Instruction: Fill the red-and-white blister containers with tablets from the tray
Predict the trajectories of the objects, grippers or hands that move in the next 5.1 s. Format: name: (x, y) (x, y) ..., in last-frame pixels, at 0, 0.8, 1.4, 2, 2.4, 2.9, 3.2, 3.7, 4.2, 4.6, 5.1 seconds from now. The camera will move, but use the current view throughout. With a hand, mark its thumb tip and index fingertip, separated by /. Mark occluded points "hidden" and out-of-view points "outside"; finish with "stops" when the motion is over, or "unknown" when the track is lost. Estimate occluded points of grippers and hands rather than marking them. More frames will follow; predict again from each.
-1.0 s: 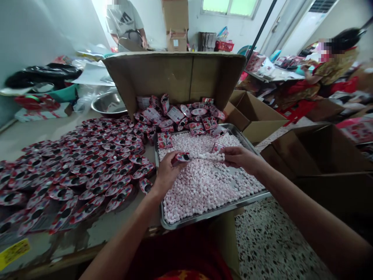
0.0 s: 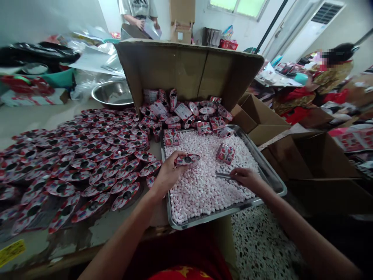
narrow metal scoop: (226, 176) (221, 164) (216, 170) (136, 188) (145, 169) (121, 162) (112, 152) (132, 151) (237, 167) (269, 150) (248, 135)
red-and-white blister container: (188, 159) (196, 171) outside hidden hidden hidden hidden hidden hidden hidden hidden
red-and-white blister container: (172, 138) (172, 138) (172, 138) (172, 138) (172, 138) (172, 138) (172, 138) (172, 138) (172, 138) (181, 137) (193, 135)
red-and-white blister container: (152, 182) (152, 182) (152, 182) (146, 183) (143, 184) (128, 200) (128, 200) (132, 204) hidden hidden hidden
bunch of red-and-white blister containers: (82, 162) (82, 162) (82, 162) (52, 177) (51, 176) (44, 171) (27, 171) (86, 147) stops
left hand: (189, 165)/(187, 156) (205, 177)/(202, 167) outside (79, 220)/(23, 214) (127, 207)/(107, 193) (109, 196)/(96, 177) (101, 183)/(88, 166) (125, 213)/(134, 193) (126, 176)/(131, 164) (175, 141)/(179, 132) (200, 137)/(196, 132)
right hand: (233, 175)/(233, 178) (237, 157)/(242, 160) (208, 193)/(206, 181) (152, 193)/(154, 185) (154, 186)/(154, 157) (130, 181)/(140, 147) (122, 168)/(132, 143) (129, 171)/(142, 144) (252, 178)/(248, 176) (288, 155)/(277, 153) (258, 132)/(252, 133)

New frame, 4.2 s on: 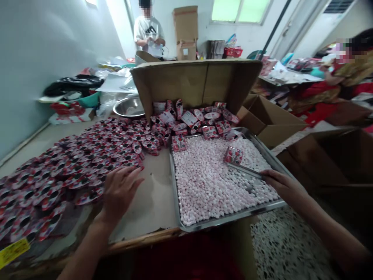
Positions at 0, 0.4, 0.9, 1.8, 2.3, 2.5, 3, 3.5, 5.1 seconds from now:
narrow metal scoop: (246, 170) (281, 152) (258, 138) (217, 150) (217, 149) (225, 145) (217, 151) (210, 155) hidden
red-and-white blister container: (180, 144) (189, 142) (200, 140) (193, 151) (202, 157) (204, 157) (190, 152) (190, 155) (157, 156)
red-and-white blister container: (234, 156) (234, 156) (234, 156) (234, 156) (234, 156) (234, 156) (234, 156) (234, 156) (254, 169)
left hand: (140, 178)/(144, 167) (183, 146)/(186, 137) (206, 141)/(202, 137) (198, 155)/(195, 148) (206, 163)/(204, 155) (207, 164)/(205, 155) (193, 155)/(189, 148) (194, 160)/(195, 151) (160, 159)/(154, 150)
right hand: (262, 180)/(258, 179) (304, 156)/(292, 155) (269, 134)/(262, 135) (231, 148)/(224, 149) (231, 139)/(226, 143) (247, 141)/(242, 145) (229, 176)/(226, 179) (225, 156)/(222, 157) (249, 179)/(255, 165)

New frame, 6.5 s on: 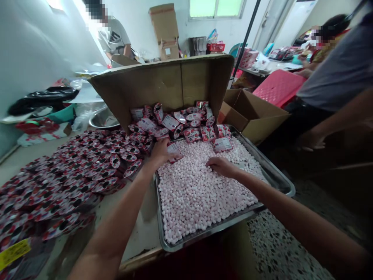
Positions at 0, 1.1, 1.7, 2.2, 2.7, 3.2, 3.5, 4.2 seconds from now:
narrow metal scoop: hidden (247, 170) (201, 167) (196, 164) (249, 168) (252, 169) (263, 167) (218, 175)
red-and-white blister container: (174, 152) (173, 166) (175, 164) (182, 173) (179, 171) (167, 171) (171, 172) (143, 171)
left hand: (179, 157)/(170, 147) (181, 174)/(172, 166) (181, 170)/(173, 162) (187, 182)/(181, 172) (182, 181)/(174, 171) (174, 178)/(165, 170) (175, 178)/(166, 170) (154, 170)/(151, 162)
right hand: (212, 167)/(206, 169) (261, 163)/(258, 167) (214, 168)/(213, 167) (209, 156)/(205, 161) (269, 166)/(264, 168) (267, 170)/(263, 170) (280, 168)/(277, 167) (221, 170)/(216, 171)

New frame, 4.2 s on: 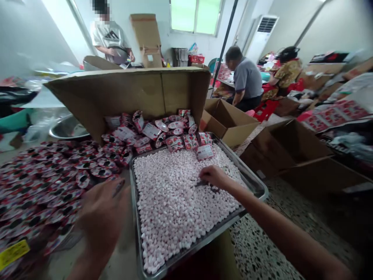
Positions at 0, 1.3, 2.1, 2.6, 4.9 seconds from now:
narrow metal scoop: (202, 184) (186, 178) (179, 162) (210, 152) (229, 183)
red-and-white blister container: (118, 189) (69, 232) stops
red-and-white blister container: (205, 152) (165, 174) (164, 168) (167, 168) (168, 172)
left hand: (130, 188)/(127, 179) (163, 193)/(166, 172) (163, 176)/(167, 164) (165, 179)/(171, 165) (166, 183)/(167, 169)
right hand: (204, 178)/(200, 179) (197, 178)/(196, 175) (192, 157)/(189, 159) (221, 147)/(219, 149) (237, 179)/(238, 181)

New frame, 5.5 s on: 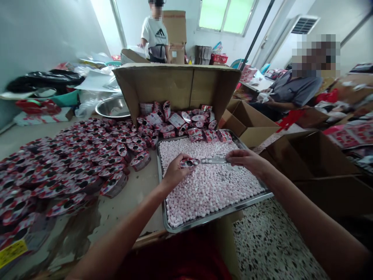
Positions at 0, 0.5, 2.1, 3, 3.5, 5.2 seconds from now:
narrow metal scoop: (213, 160) (211, 157) (225, 167) (201, 160) (198, 150) (203, 151)
red-and-white blister container: hidden hidden (170, 145) (183, 157) (186, 154) (185, 164)
left hand: (193, 170)/(192, 161) (189, 168)/(186, 151) (167, 143)/(163, 139) (182, 148)/(182, 151) (188, 160)/(186, 151) (189, 170)/(186, 161)
right hand: (227, 160)/(226, 161) (227, 156)/(225, 157) (231, 162)/(229, 165) (212, 160)/(211, 160) (207, 147)/(204, 149) (216, 142)/(214, 146)

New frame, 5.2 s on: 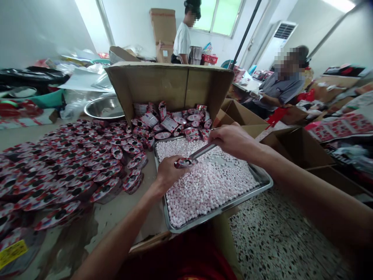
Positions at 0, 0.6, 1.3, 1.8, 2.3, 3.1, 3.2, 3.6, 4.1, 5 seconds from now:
narrow metal scoop: (202, 150) (217, 168) (211, 168) (205, 168) (205, 166) (224, 149) (235, 153) (228, 152) (218, 150) hidden
red-and-white blister container: (185, 163) (160, 177) (106, 213) stops
red-and-white blister container: hidden hidden hidden (163, 142) (190, 164) (186, 156) (186, 154) (197, 154) (194, 151) (193, 162)
left hand: (189, 169)/(185, 161) (166, 183)/(159, 173) (144, 139)/(144, 130) (163, 142)/(160, 137) (189, 154)/(188, 160) (192, 161)/(187, 154) (189, 158)/(184, 152) (201, 156)/(193, 152) (203, 156)/(197, 149) (196, 166)/(191, 159)
right hand: (215, 141)/(212, 144) (224, 165)/(223, 167) (207, 171)/(207, 174) (216, 163)/(214, 164) (216, 164)/(215, 166) (238, 146)/(235, 148) (246, 149)/(243, 151) (211, 163)/(209, 166) (231, 149)/(227, 150) unknown

